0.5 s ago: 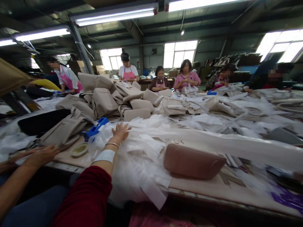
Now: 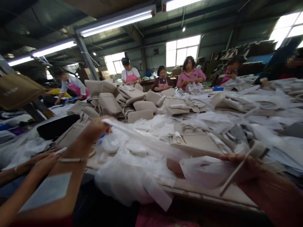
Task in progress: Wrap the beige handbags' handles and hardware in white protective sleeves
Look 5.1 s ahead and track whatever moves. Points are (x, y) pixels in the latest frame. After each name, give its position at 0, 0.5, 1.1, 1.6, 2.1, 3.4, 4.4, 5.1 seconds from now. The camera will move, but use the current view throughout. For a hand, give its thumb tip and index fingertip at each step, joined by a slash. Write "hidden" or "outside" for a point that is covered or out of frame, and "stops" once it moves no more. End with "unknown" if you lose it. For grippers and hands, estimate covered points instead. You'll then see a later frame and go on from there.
beige handbag with long straps: (196, 150) (204, 151) (205, 151) (204, 151) (203, 149) (205, 152) (203, 150) (202, 150)
long white protective sleeve: (166, 150) (170, 196) (185, 193) (186, 186) (180, 185) (174, 182) (173, 182) (180, 183)
right hand: (244, 153)/(234, 156) (190, 166)/(182, 170) (192, 181)/(187, 188) (192, 180)/(186, 186) (191, 177)/(184, 177) (209, 144)/(208, 150) (203, 146)/(204, 157) (189, 171)/(189, 176)

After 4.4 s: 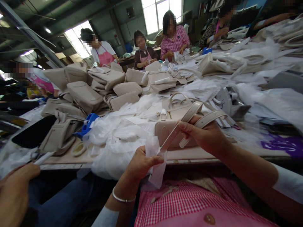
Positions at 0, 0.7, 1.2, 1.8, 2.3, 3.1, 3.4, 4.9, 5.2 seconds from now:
beige handbag with long straps: (180, 126) (183, 125) (184, 123) (182, 123) (182, 123) (181, 125) (181, 125) (176, 132) (153, 140)
long white protective sleeve: (155, 163) (162, 162) (159, 164) (161, 166) (158, 165) (160, 161) (159, 162) (142, 167) (120, 175)
left hand: (165, 159)/(164, 152) (172, 154)/(168, 154) (159, 147)/(163, 158) (172, 148)/(178, 153) (170, 147)/(172, 150) (169, 148)/(166, 155) (168, 149)/(165, 155) (145, 155)/(150, 155) (119, 157)/(113, 141)
right hand: (178, 122)/(182, 133) (170, 149)/(171, 153) (169, 140)/(167, 143) (177, 136)/(174, 138) (171, 144)/(174, 151) (210, 108)/(195, 120) (205, 111)/(193, 122) (144, 112)/(140, 118) (100, 127)/(101, 131)

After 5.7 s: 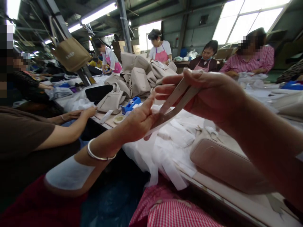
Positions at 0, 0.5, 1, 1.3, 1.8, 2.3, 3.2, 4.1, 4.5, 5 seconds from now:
beige handbag with long straps: (230, 158) (214, 163) (229, 164) (245, 169) (256, 177) (249, 165) (243, 164) (251, 163) (255, 165) (264, 165)
long white protective sleeve: (151, 148) (141, 167) (152, 166) (156, 174) (156, 179) (171, 183) (172, 159) (171, 160) (182, 163) (192, 154)
left hand: (152, 112)/(148, 93) (153, 138)/(156, 142) (162, 142)/(166, 140) (163, 152)/(167, 139) (168, 149)/(167, 147) (181, 147)/(181, 146) (166, 173)/(163, 172) (168, 173)/(164, 175) (183, 171)/(180, 168) (191, 160)/(192, 159)
right hand: (183, 74)/(165, 82) (151, 117)/(145, 124) (166, 118)/(158, 123) (165, 122)/(153, 127) (175, 131)/(164, 131) (178, 143)/(174, 145) (189, 126)/(189, 126) (188, 130)/(188, 129) (194, 131)/(193, 130) (204, 128)/(198, 129)

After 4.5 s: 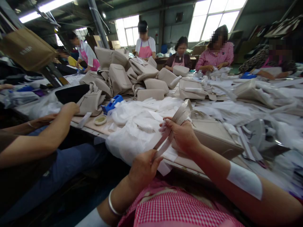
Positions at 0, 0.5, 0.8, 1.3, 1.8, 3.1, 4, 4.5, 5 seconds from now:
beige handbag with long straps: (211, 139) (214, 137) (214, 137) (209, 138) (210, 137) (215, 137) (214, 135) (203, 137) (204, 138)
long white protective sleeve: (159, 150) (164, 140) (165, 137) (163, 138) (164, 150) (176, 151) (175, 154) (166, 140) (141, 165)
left hand: (161, 156)/(159, 155) (165, 145)/(166, 144) (171, 135)/(173, 137) (166, 137)/(159, 130) (168, 141)/(168, 142) (179, 142)/(179, 134) (183, 136)/(182, 130) (141, 172)/(144, 173) unknown
right hand: (164, 119)/(165, 119) (171, 115)/(168, 117) (169, 122)/(163, 124) (185, 103)/(179, 105) (184, 119)/(175, 121) (196, 116)/(189, 114) (182, 139)/(178, 136) (197, 110)/(198, 111) (160, 137)/(159, 139)

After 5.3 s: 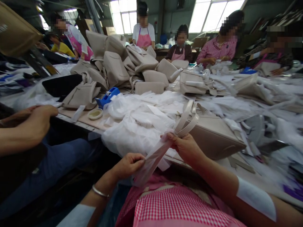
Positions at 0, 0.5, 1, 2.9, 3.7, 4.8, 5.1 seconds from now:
long white protective sleeve: (151, 161) (166, 151) (171, 155) (176, 139) (184, 135) (184, 139) (185, 139)
left hand: (146, 162)/(148, 167) (167, 148)/(165, 152) (173, 149)/(173, 154) (185, 117)/(183, 124) (202, 108)/(199, 116) (200, 122)/(200, 132) (204, 113)/(202, 124)
right hand: (167, 134)/(166, 135) (170, 141)/(167, 142) (184, 122)/(179, 127) unknown

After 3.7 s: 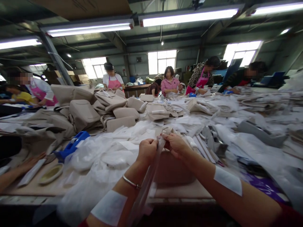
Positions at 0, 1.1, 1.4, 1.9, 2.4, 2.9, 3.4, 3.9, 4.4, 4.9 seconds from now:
beige handbag with long straps: (176, 161) (174, 164) (172, 166) (170, 166) (172, 167) (171, 169) (170, 170) (174, 169) (174, 169) (173, 171)
long white protective sleeve: (151, 170) (152, 176) (152, 176) (151, 176) (153, 172) (155, 179) (153, 181) (157, 173) (158, 175) (159, 176)
left hand: (159, 139)/(160, 147) (159, 153)/(163, 163) (160, 144)/(163, 154) (159, 158)/(163, 167) (161, 159)/(164, 169) (163, 163)/(164, 174) (161, 160)/(161, 171) (160, 160)/(162, 172) (160, 172)/(153, 186) (163, 164)/(163, 176)
right hand: (161, 135)/(162, 136) (161, 132)/(162, 130) (162, 129)/(161, 133) (157, 137)/(156, 138) (157, 137)/(158, 136) (158, 139)/(159, 137) (156, 140)/(157, 139) (157, 142)/(158, 140) (161, 141)/(160, 138) (164, 141)/(162, 139)

